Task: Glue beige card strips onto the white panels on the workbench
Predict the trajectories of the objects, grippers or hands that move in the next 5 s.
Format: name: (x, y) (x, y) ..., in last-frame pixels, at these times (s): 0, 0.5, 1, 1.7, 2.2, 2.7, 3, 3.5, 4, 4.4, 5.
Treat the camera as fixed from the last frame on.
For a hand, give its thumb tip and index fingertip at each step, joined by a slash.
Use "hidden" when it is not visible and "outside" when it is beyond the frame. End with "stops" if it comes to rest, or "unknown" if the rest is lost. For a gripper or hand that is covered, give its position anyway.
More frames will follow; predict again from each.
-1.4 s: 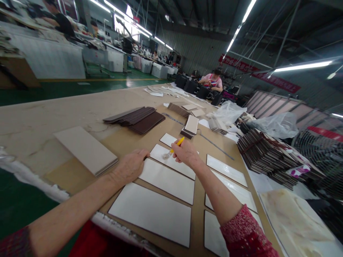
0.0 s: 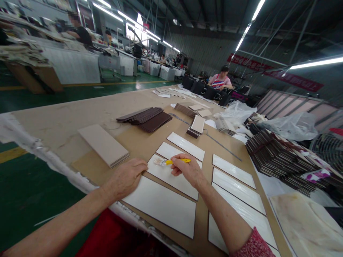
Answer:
yellow-handled glue brush: (171, 162) (197, 175) (217, 181) (170, 168) (203, 186) (222, 192) (204, 184) (187, 166) (173, 158) (209, 181) (175, 183)
left hand: (140, 171)/(148, 171) (139, 171)/(148, 170) (140, 171)/(148, 170) (137, 171)/(142, 174) (139, 171)/(142, 174) (139, 172)/(142, 175) (139, 171)/(142, 174) (139, 171)/(143, 174) (139, 171)/(142, 175) (139, 172)/(142, 174) (123, 195)/(130, 192)
right hand: (173, 161)/(170, 161) (198, 172)/(196, 174) (217, 176)/(213, 180) (171, 166)/(170, 170) (203, 182)/(201, 187) (221, 186)/(218, 190) (207, 181)/(205, 185) (187, 166)/(185, 168) (173, 157)/(172, 159) (208, 177)/(209, 182) (178, 178)/(174, 180)

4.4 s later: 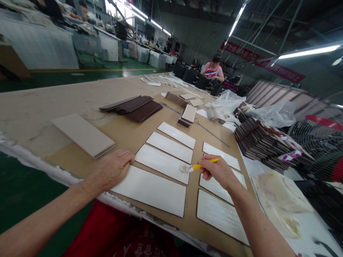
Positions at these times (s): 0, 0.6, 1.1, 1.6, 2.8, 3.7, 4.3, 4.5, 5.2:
yellow-handled glue brush: (198, 166) (164, 169) (144, 172) (179, 185) (153, 165) (150, 183) (192, 193) (180, 202) (199, 217)
left hand: (128, 161)/(132, 164) (111, 185)/(118, 182) (113, 187)/(120, 182) (113, 188)/(118, 183) (113, 188)/(117, 184) (112, 187)/(116, 186) stops
right hand: (198, 162)/(199, 167) (167, 165)/(163, 167) (146, 170)/(143, 173) (178, 179)/(178, 187) (151, 164)/(150, 169) (153, 181)/(150, 187) (189, 196)/(186, 196) (184, 207)/(177, 204) (198, 219)/(191, 220)

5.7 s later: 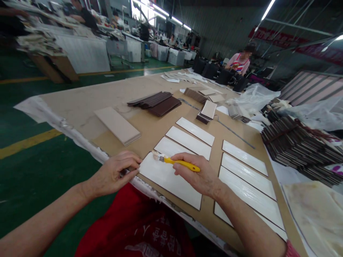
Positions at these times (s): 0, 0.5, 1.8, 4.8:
yellow-handled glue brush: (174, 162) (179, 154) (166, 167) hidden
left hand: (137, 170)/(139, 171) (138, 170)/(140, 171) (138, 171)/(141, 171) (111, 127)/(131, 122)
right hand: (175, 166)/(170, 162) (180, 154)/(178, 156) (171, 173)/(162, 175) unknown

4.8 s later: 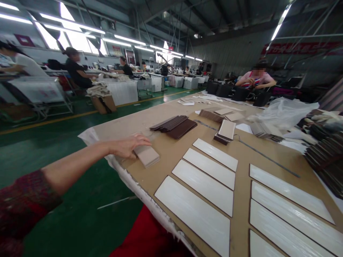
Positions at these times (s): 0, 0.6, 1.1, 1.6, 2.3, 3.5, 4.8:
beige card strip: (144, 151) (144, 149) (177, 190) (220, 187) (191, 210) (185, 202) (186, 203)
white panel with dark edges: (192, 214) (192, 214) (192, 214) (192, 214) (192, 214) (192, 214) (183, 208)
left hand: (136, 152)/(152, 146) (136, 148)/(151, 145) (180, 213)/(200, 195) (168, 176)/(177, 163) (157, 196)/(163, 184) (157, 194)/(161, 192) (156, 194)/(159, 194)

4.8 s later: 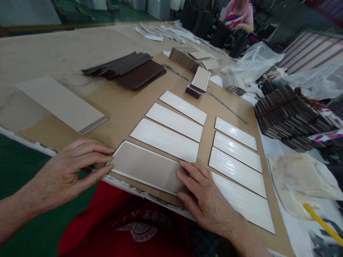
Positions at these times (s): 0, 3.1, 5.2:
beige card strip: (148, 167) (204, 73) (203, 76)
beige card strip: (61, 104) (61, 104) (87, 108)
white panel with dark edges: (148, 168) (204, 73) (203, 78)
left hand: (108, 164)/(114, 163) (134, 149)/(137, 130) (89, 125)/(115, 100)
right hand: (184, 192)/(176, 175) (197, 89)/(200, 85) (196, 194)/(197, 169)

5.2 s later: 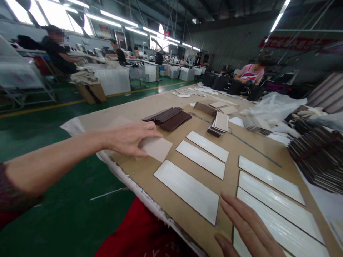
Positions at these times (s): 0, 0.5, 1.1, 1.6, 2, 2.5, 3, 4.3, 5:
beige card strip: (147, 143) (177, 174) (197, 183) (189, 186) (188, 186) (185, 186) (185, 186) (180, 185) (180, 185)
white panel with dark edges: (187, 190) (187, 190) (184, 192) (188, 196) (188, 197) (188, 197) (187, 197) (177, 192) (176, 192)
left hand: (147, 154)/(162, 140) (185, 192)/(203, 171) (159, 175)/(166, 160) (161, 176)/(171, 154) (158, 175)/(171, 155) (158, 174)/(168, 155) (158, 174)/(168, 156) (158, 175)/(168, 166) (157, 173)/(168, 168)
right hand: (218, 228)/(216, 197) (204, 210)/(205, 185) (227, 216)/(224, 192) (221, 213)/(217, 188) (219, 211)/(215, 188) (216, 213)/(212, 189) (214, 211)/(211, 188) (213, 218)/(206, 192) (208, 217)/(205, 194)

